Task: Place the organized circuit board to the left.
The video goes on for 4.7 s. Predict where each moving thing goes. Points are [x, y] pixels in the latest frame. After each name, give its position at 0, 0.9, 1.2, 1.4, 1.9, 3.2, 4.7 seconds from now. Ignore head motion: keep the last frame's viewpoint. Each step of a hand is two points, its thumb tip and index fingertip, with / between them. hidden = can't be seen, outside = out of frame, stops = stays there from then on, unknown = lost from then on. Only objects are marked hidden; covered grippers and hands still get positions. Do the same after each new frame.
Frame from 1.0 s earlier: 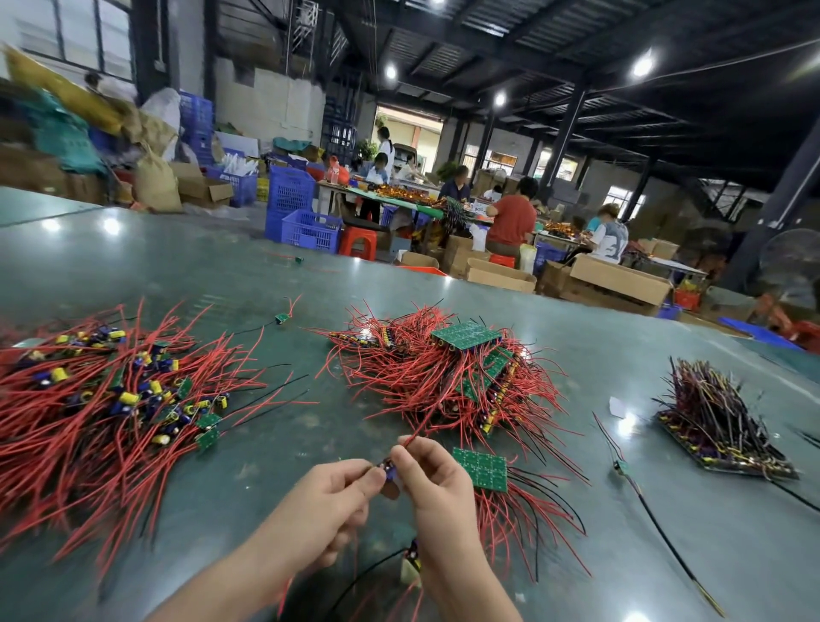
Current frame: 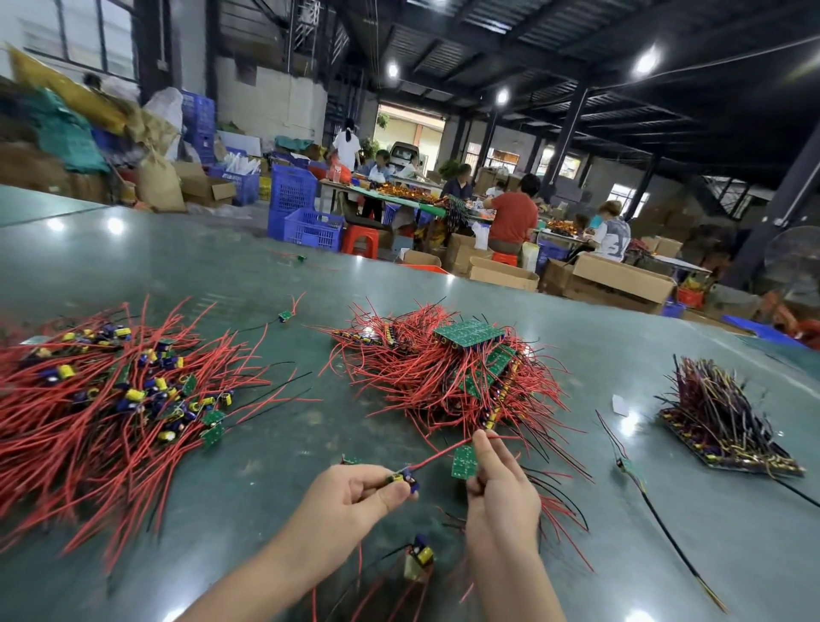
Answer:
small circuit board with red and black wires: [404, 482] [388, 475] [345, 418] [317, 396] [378, 459] [363, 469] [327, 465]
left hand: [409, 477]/[422, 486] [385, 452]/[401, 475] [339, 423]/[367, 414] [323, 422]/[331, 394] [382, 467]/[376, 447] [368, 460]/[376, 476] [384, 451]/[353, 469]
right hand: [464, 437]/[475, 434] [494, 420]/[494, 427] [467, 416]/[448, 409] [443, 425]/[416, 432] [390, 436]/[365, 441] [379, 450]/[379, 451] [427, 429]/[420, 430]

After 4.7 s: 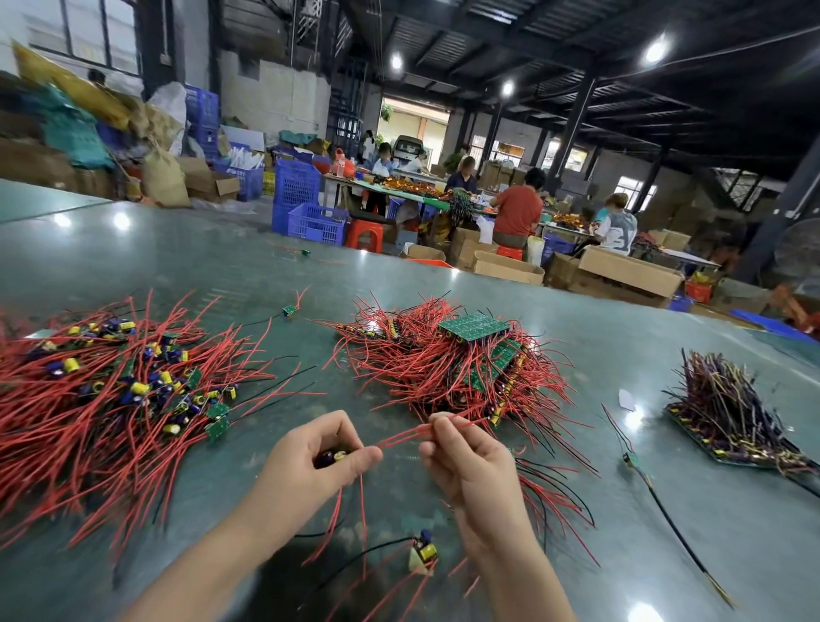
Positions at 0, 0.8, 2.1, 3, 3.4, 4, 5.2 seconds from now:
small circuit board with red and black wires: [331, 458] [320, 455] [182, 410] stops
small circuit board with red and black wires: hidden hidden [348, 472] [374, 481] [385, 480] [369, 476] [313, 450]
left hand: [388, 444]/[357, 462] [381, 449]/[344, 465] [358, 476]/[369, 444] [377, 480]/[393, 471] [392, 528]/[404, 501] [373, 455]/[383, 489] [349, 440]/[339, 473]
right hand: [431, 422]/[424, 423] [446, 420]/[448, 412] [429, 434]/[408, 429] [368, 465]/[363, 460] [394, 447]/[378, 450] [375, 447]/[369, 452] [421, 429]/[418, 426]

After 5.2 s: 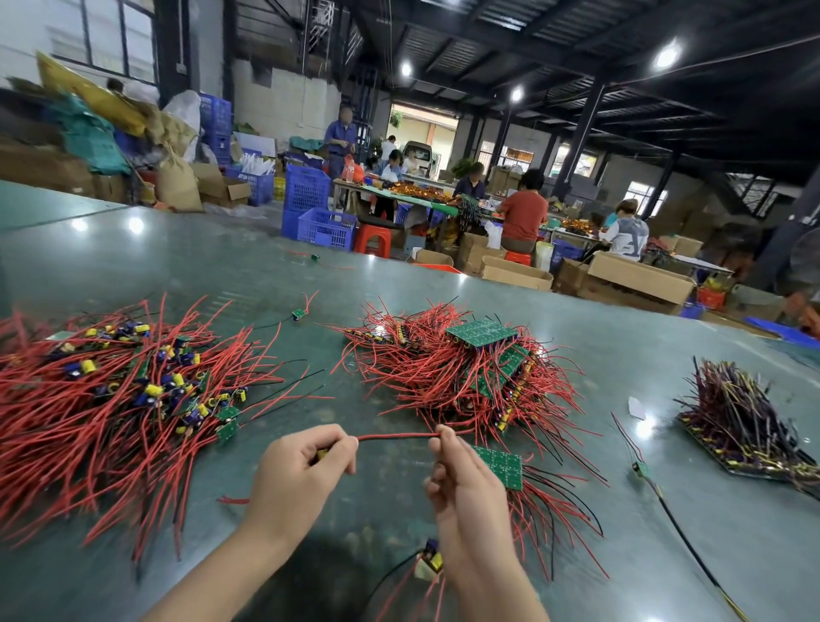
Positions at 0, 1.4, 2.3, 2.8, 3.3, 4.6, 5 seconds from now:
small circuit board with red and black wires: [323, 454] [316, 387] [384, 466] [370, 466] [359, 446] [323, 442] [319, 443]
left hand: [358, 445]/[347, 478] [313, 401]/[327, 375] [392, 482]/[380, 463] [398, 466]/[390, 476] [381, 446]/[376, 457] [347, 448]/[337, 458] [344, 454]/[332, 459]
right hand: [429, 435]/[426, 432] [446, 420]/[411, 432] [398, 448]/[399, 448] [396, 448]/[397, 446] [396, 451]/[382, 456] [431, 441]/[427, 456] [442, 447]/[427, 459]

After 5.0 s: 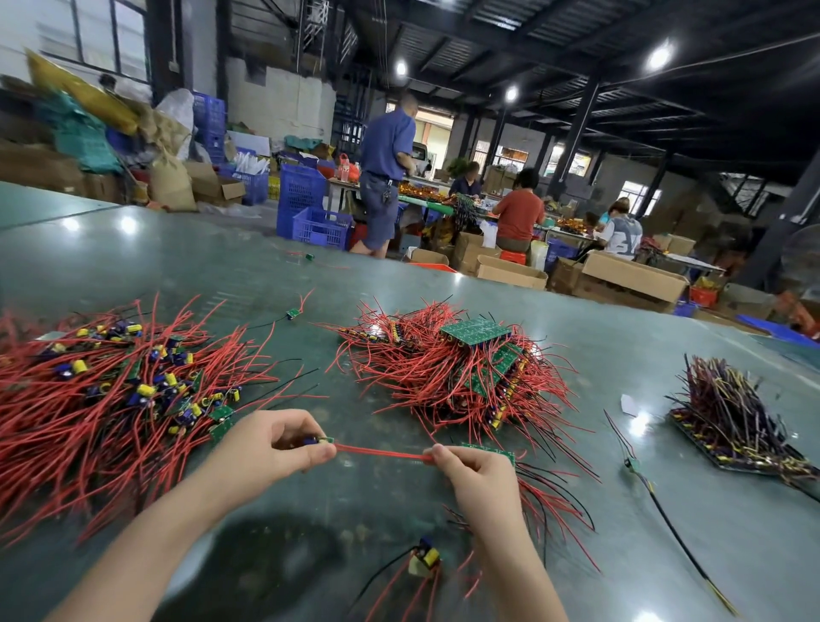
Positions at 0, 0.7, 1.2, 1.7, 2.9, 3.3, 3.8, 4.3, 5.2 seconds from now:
small circuit board with red and black wires: [311, 441] [254, 400] [239, 410] stops
small circuit board with red and black wires: [425, 554] [425, 554] [428, 556] [380, 464] [381, 466] [375, 457] [361, 467] [351, 482] [334, 462]
left hand: [337, 452]/[325, 458] [274, 398]/[259, 399] [423, 597]/[446, 564] [377, 475]/[376, 467] [381, 492]/[382, 492] [379, 460]/[371, 476] [375, 448]/[350, 473] [380, 474]/[339, 496] [366, 454]/[335, 467]
right hand: [435, 445]/[420, 457] [448, 421]/[417, 472] [451, 428]/[455, 492] [383, 473]/[370, 444] [389, 448]/[385, 451] [385, 449]/[378, 444] [382, 459]/[383, 414] [404, 444]/[397, 430] [443, 423]/[426, 420]

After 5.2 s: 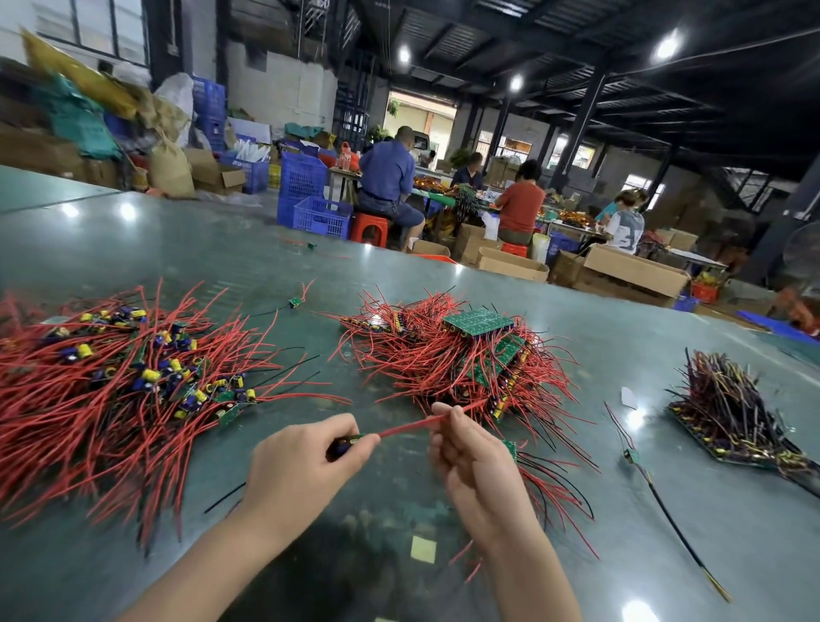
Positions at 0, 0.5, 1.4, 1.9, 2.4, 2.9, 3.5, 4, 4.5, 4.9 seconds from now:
small circuit board with red and black wires: [341, 446] [343, 455] [348, 389] [390, 447] [394, 453] [392, 455] [354, 446] [335, 442] stops
left hand: [372, 440]/[340, 452] [370, 455]/[332, 463] [351, 418]/[354, 381] [391, 458]/[387, 440] [393, 457]/[405, 458] [395, 460]/[400, 466] [392, 443]/[358, 465] [373, 439]/[341, 450] [375, 438]/[345, 453] [366, 426]/[326, 442]
right hand: [447, 411]/[431, 407] [468, 408]/[452, 410] [393, 423]/[361, 434] [391, 431]/[383, 435] [396, 435]/[398, 430] [407, 430]/[414, 426] [414, 419]/[418, 417] [449, 410]/[435, 405] [473, 406]/[473, 401] [478, 410]/[474, 406]

